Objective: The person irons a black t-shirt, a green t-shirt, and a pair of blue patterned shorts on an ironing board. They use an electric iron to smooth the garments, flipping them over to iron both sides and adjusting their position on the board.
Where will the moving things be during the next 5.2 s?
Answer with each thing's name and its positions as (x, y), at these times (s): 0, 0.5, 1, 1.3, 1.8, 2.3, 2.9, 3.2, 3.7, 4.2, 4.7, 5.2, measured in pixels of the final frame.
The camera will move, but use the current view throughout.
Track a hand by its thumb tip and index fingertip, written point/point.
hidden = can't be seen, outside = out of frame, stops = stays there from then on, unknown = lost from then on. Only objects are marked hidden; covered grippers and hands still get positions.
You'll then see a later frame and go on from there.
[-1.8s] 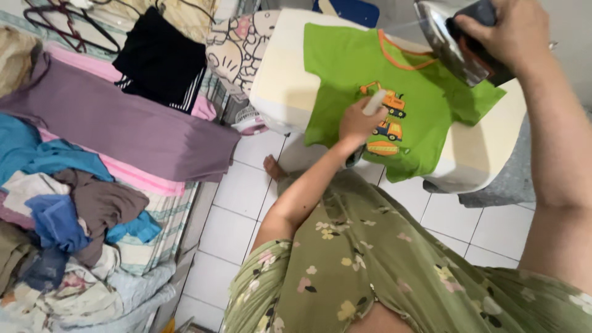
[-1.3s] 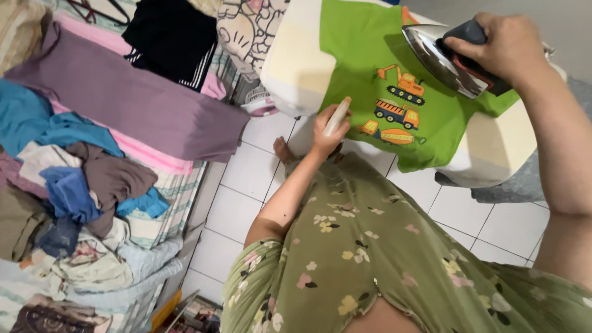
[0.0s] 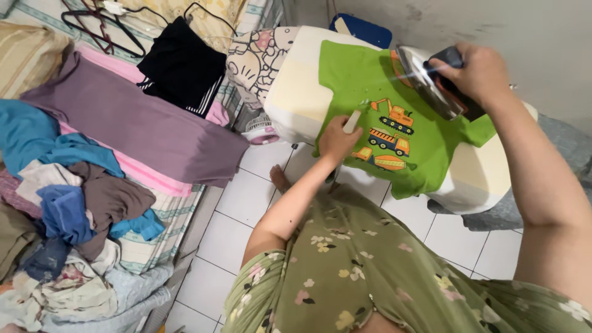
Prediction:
electric iron: (438, 83) (379, 122) (350, 128) (344, 108) (352, 138) (399, 144) (452, 152) (450, 149) (474, 171) (486, 206) (516, 217) (516, 217)
small spray bottle: (352, 122) (322, 149) (194, 165) (151, 111) (124, 67) (145, 46) stops
green t-shirt with truck print: (396, 120) (396, 120) (396, 120) (396, 120) (396, 120) (396, 120) (396, 120) (396, 120) (396, 120) (396, 120) (396, 154) (428, 117)
left hand: (360, 129)/(349, 123) (330, 154)/(323, 143) (204, 158)/(182, 154) (161, 114)/(138, 104) (129, 66)/(102, 49) (160, 48)/(102, 51) (300, 76)/(287, 58) (408, 125)/(411, 114) (393, 145)/(404, 123) (331, 126)/(310, 113) (340, 123)/(346, 117) (362, 56)/(367, 41)
right hand: (433, 66)/(454, 64) (372, 116)/(391, 109) (346, 114)/(369, 109) (339, 92)/(360, 90) (356, 127)/(371, 134) (400, 133)/(410, 141) (464, 135)/(469, 147) (453, 130)/(462, 142) (487, 154)/(497, 165) (493, 188)/(504, 202) (444, 176)/(435, 179) (521, 121)/(511, 121)

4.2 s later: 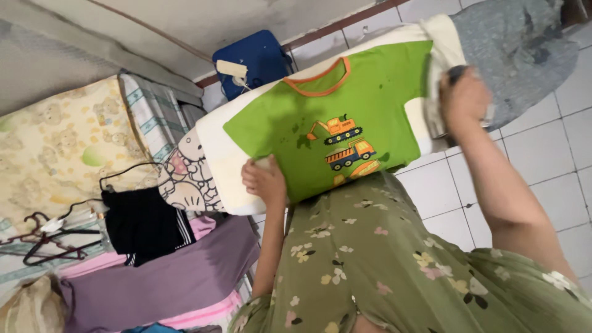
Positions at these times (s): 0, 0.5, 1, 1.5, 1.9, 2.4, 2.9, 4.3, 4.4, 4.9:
electric iron: (449, 100) (478, 89) (478, 89) (478, 89) (431, 74) (336, 69) (369, 140) (287, 154) (270, 125) (306, 154)
green t-shirt with truck print: (337, 130) (326, 141) (306, 106) (318, 104) (322, 112) stops
left hand: (272, 157)/(250, 162) (277, 147)/(278, 136) (231, 99)/(225, 81) (237, 63)/(204, 58) (252, 103)/(238, 107) (252, 96)/(250, 105) (283, 150)/(274, 150) (291, 199)/(277, 197) (292, 199)/(278, 195) (247, 170)/(242, 170)
right hand: (442, 76)/(463, 77) (393, 107)/(391, 111) (396, 19)/(391, 23) (417, 15)/(435, 6) (427, 56)/(448, 59) (338, 51)/(349, 49) (368, 140)/(379, 125) (288, 158)/(299, 142) (271, 127)/(280, 109) (303, 163)/(311, 151)

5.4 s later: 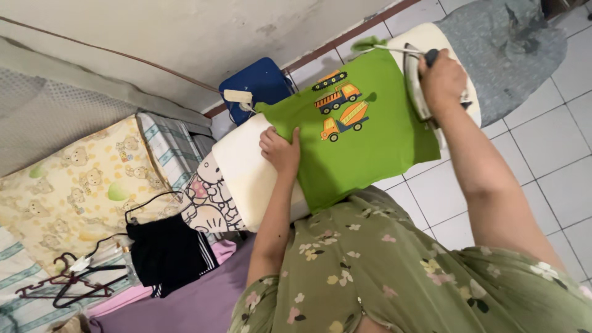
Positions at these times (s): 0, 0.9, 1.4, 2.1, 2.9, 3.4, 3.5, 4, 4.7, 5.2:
electric iron: (423, 85) (417, 111) (368, 118) (378, 135) (304, 145) (301, 169) (309, 175) (329, 138) (474, 89) (455, 79)
green t-shirt with truck print: (348, 125) (316, 125) (304, 133) (304, 133) (304, 133) (304, 133) (304, 133) (304, 133) (304, 133) (330, 116)
left hand: (297, 131)/(273, 130) (245, 124)/(234, 117) (265, 160)/(263, 164) (267, 163)/(261, 166) (278, 193)/(265, 188) (236, 192)/(223, 192) (233, 189)/(220, 187) (269, 150)/(254, 140) (352, 159)/(347, 136) (387, 136)/(387, 128)
right hand: (421, 59)/(441, 62) (399, 53)/(430, 32) (356, 98)/(371, 99) (370, 137)/(380, 125) (286, 136)/(299, 126) (298, 178)/(305, 164) (305, 183)/(311, 168) (316, 131)/(333, 126) (460, 69)/(474, 58) (463, 95)/(466, 86)

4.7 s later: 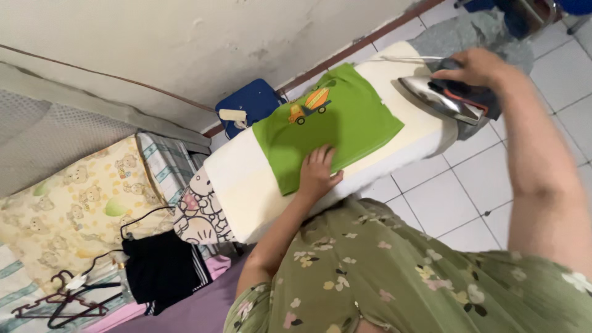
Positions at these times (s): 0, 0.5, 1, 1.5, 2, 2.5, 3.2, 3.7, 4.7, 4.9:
electric iron: (451, 95) (430, 88) (422, 68) stops
green t-shirt with truck print: (324, 125) (311, 133) (264, 129) (230, 109) (234, 169) (280, 158) (281, 175) (284, 172) (279, 160) (279, 155)
left hand: (341, 171)/(334, 148) (374, 145)/(374, 138) (303, 84)/(308, 68) (152, 94)/(155, 89) (43, 240)/(59, 233) (158, 166)/(157, 170) (192, 200)/(190, 195) (229, 232)/(221, 234) (222, 214)/(214, 212) (234, 214)/(214, 214)
right hand: (437, 76)/(450, 65) (443, 101)/(445, 92) (409, 118)/(432, 105) (305, 86)/(300, 57) unknown

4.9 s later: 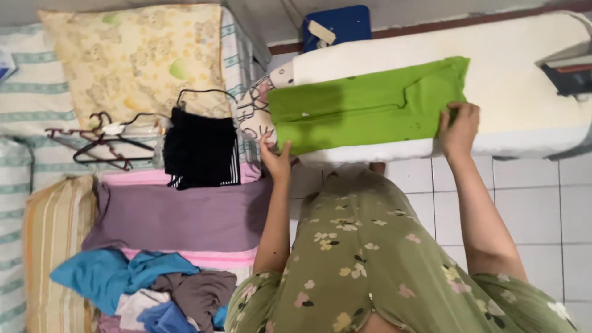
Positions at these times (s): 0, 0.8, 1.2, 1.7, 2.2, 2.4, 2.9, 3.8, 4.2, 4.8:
green t-shirt with truck print: (368, 105) (400, 99) (399, 113) (406, 130) (324, 210) (263, 254) (214, 210) (171, 190) stops
blue patterned shorts: hidden hidden outside outside outside outside outside outside outside (203, 293)
left hand: (288, 143)/(269, 134) (420, 136)/(411, 86) (391, 118)/(378, 96) (380, 128)/(357, 124) (387, 206)/(374, 187) (340, 241)/(323, 221) (231, 307)/(221, 292) (181, 331)/(187, 328) outside/(131, 324) (199, 306)/(192, 275)
right hand: (443, 111)/(452, 104) (468, 76)/(422, 70) (424, 109)/(435, 74) (408, 130)/(430, 102) (354, 168)/(358, 162) (318, 202)/(325, 196) (258, 213)/(266, 210) (260, 223)/(263, 224) (196, 269)/(199, 255) (228, 213)/(223, 214)

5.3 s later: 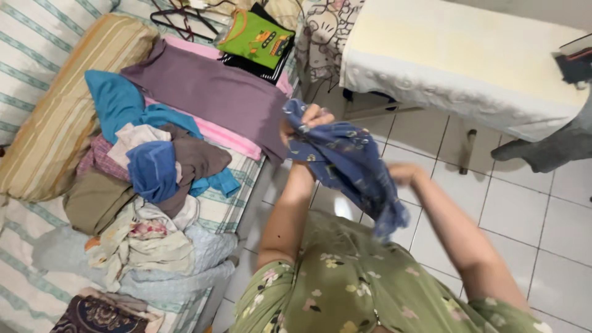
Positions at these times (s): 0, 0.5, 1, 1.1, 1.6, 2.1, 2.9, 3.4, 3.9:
blue patterned shorts: (350, 166) (379, 114) (408, 122) (405, 117) (401, 60) (425, 47) (401, 54) (446, 65) (436, 84)
left hand: (289, 124)/(301, 123) (354, 125)/(333, 85) (393, 118)/(405, 81) (395, 106)/(416, 80) (335, 31)/(350, 29) (345, 16)/(340, 18) (350, 19)/outside (387, 55)/(394, 49) (393, 101)/(401, 105)
right hand: (373, 180)/(357, 174) (406, 97)/(411, 83) (418, 93)/(406, 80) (414, 100)/(403, 80) (458, 51)/(462, 49) (497, 18)/(504, 21) (468, 39)/(451, 32) (493, 81)/(497, 69) (510, 54)/(516, 47)

